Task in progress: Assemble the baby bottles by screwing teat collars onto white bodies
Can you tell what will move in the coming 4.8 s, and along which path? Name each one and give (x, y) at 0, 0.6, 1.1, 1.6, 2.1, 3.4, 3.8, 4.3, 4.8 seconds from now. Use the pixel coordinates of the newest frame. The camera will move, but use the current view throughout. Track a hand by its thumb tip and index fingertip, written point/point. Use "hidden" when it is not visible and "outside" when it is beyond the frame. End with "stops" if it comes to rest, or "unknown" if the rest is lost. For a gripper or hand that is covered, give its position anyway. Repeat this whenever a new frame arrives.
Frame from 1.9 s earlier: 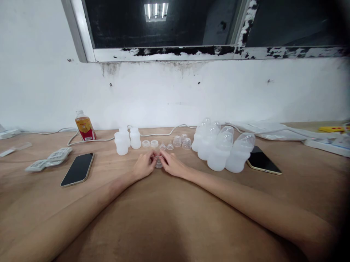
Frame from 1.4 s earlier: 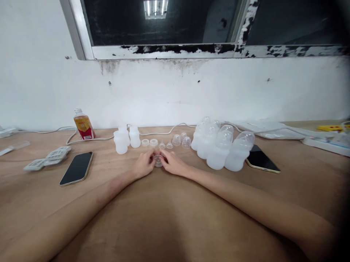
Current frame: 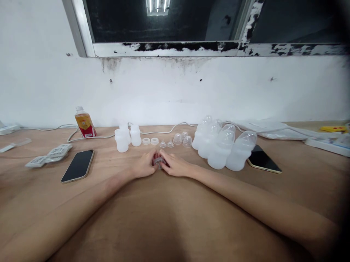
translucent screw collar: (159, 163) (160, 161) (163, 154) (166, 151) (170, 144) (166, 150) (167, 155) stops
clear silicone teat: (159, 160) (160, 158) (162, 152) (165, 149) (169, 143) (170, 149) (171, 154) stops
white bottle body: (122, 141) (122, 141) (123, 138) (148, 150) (153, 150) (152, 153) (154, 157) stops
left hand: (157, 164)/(158, 161) (157, 162)/(160, 155) (130, 133)/(119, 124) (152, 151)/(148, 142) (157, 152)/(156, 145) (154, 157)/(155, 149) (156, 163)/(156, 150) stops
right hand: (162, 165)/(159, 161) (162, 161)/(158, 158) (167, 158)/(156, 149) (166, 146)/(162, 144) (172, 141)/(176, 131) (166, 155)/(161, 146) (165, 147)/(165, 156) (165, 146)/(170, 162) (163, 156)/(166, 157)

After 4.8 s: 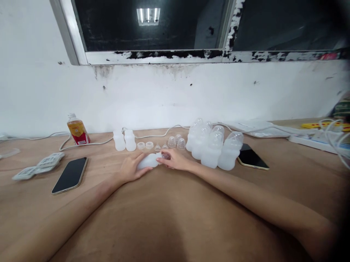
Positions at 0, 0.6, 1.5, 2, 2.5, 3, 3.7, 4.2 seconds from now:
translucent screw collar: (160, 158) (162, 158) (153, 148) (153, 147) (155, 149) (156, 149) (156, 151) (158, 154)
clear silicone teat: (164, 156) (161, 152) (157, 145) (157, 144) (158, 147) (160, 146) (160, 148) (162, 152)
white bottle body: (148, 162) (151, 158) (144, 154) (144, 153) (145, 154) (146, 155) (146, 157) (147, 160)
clear dome cap: (181, 144) (181, 144) (150, 168) (168, 147) (164, 147) (164, 147) (165, 149) (163, 152)
left hand: (151, 169)/(150, 155) (149, 163)/(150, 153) (148, 158)/(144, 152) (147, 157)/(143, 151) (148, 158)/(144, 152) (149, 160)/(145, 152) (149, 161)/(147, 151) (153, 162)/(150, 160)
right hand: (157, 160)/(160, 161) (157, 148)/(161, 164) (148, 175)/(146, 165) (172, 144)/(173, 145) (169, 144)/(168, 145) (166, 146)/(166, 143) (164, 151)/(163, 144) (161, 156)/(161, 148)

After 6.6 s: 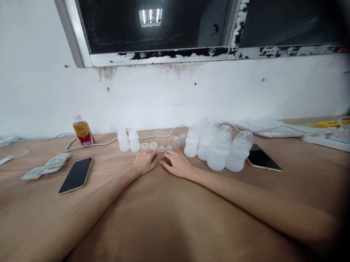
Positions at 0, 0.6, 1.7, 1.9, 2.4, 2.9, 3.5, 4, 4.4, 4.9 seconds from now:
translucent screw collar: (153, 146) (157, 162) (151, 158) (152, 160) (153, 161) (158, 166) (160, 166) stops
clear silicone teat: (170, 148) (167, 159) (171, 154) (171, 154) (170, 155) (159, 163) stops
left hand: (156, 157)/(158, 156) (151, 165)/(162, 165) (155, 163)/(150, 153) (156, 165)/(152, 156) (156, 165)/(152, 157) (159, 170)/(158, 160) (161, 171)/(162, 169) (161, 162)/(161, 161) (161, 166)/(161, 164) (162, 169)/(162, 164)
right hand: (161, 162)/(161, 158) (167, 154)/(165, 157) (171, 156)/(170, 148) (171, 155)/(171, 151) (171, 156)/(170, 152) (166, 167)/(157, 159) (165, 165)/(161, 157) (166, 160)/(163, 160) (166, 164)/(163, 163) (165, 169)/(161, 162)

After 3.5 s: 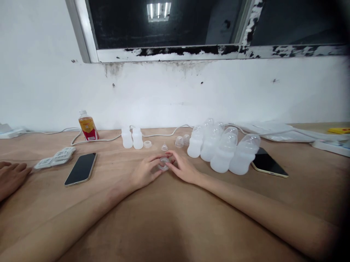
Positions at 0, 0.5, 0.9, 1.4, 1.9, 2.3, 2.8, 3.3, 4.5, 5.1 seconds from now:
left hand: (164, 170)/(165, 168) (164, 161)/(164, 160) (163, 165)/(164, 163) (164, 168)/(165, 163) (163, 168)/(164, 164) (162, 167)/(163, 164) (164, 161)/(164, 160) (163, 162)/(165, 162) (162, 164)/(165, 162) (160, 165)/(164, 162)
right hand: (168, 164)/(165, 156) (169, 159)/(166, 159) (168, 163)/(166, 162) (168, 168)/(163, 161) (168, 169)/(164, 162) (168, 167)/(164, 161) (168, 161)/(165, 161) (167, 162)/(165, 163) stops

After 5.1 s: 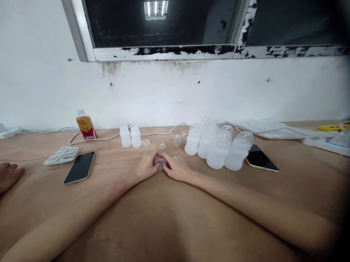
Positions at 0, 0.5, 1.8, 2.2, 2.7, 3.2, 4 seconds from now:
translucent screw collar: (160, 163) (162, 162) (170, 148) (168, 149) (169, 150) (168, 155) (167, 159)
clear silicone teat: (160, 160) (163, 159) (171, 148) (170, 148) (172, 149) (171, 154) (170, 158)
white bottle body: (136, 138) (136, 138) (150, 153) (153, 152) (155, 154) (155, 158) (155, 160)
left hand: (158, 163)/(161, 159) (166, 167)/(165, 159) (156, 159)/(154, 153) (158, 159)/(154, 148) (155, 163)/(155, 146) (157, 165)/(158, 151) (157, 167)/(160, 153)
right hand: (163, 164)/(161, 160) (167, 160)/(160, 154) (170, 147)/(171, 148) (172, 147)/(171, 148) (168, 155)/(166, 144) (166, 161)/(162, 150) (166, 151)/(171, 168)

